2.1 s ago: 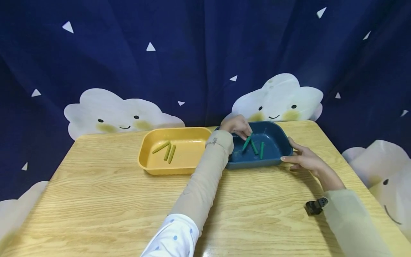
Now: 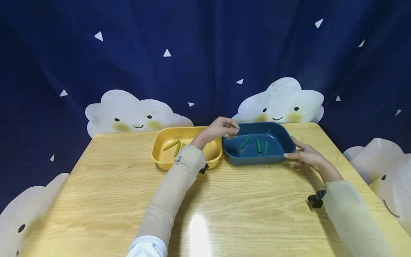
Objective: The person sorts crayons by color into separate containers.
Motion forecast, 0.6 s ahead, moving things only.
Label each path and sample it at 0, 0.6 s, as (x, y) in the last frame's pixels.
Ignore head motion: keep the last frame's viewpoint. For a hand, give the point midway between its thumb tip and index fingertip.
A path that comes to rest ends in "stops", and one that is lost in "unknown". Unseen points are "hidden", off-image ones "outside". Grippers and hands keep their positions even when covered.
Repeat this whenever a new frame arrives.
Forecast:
left hand: (241, 131) (221, 147)

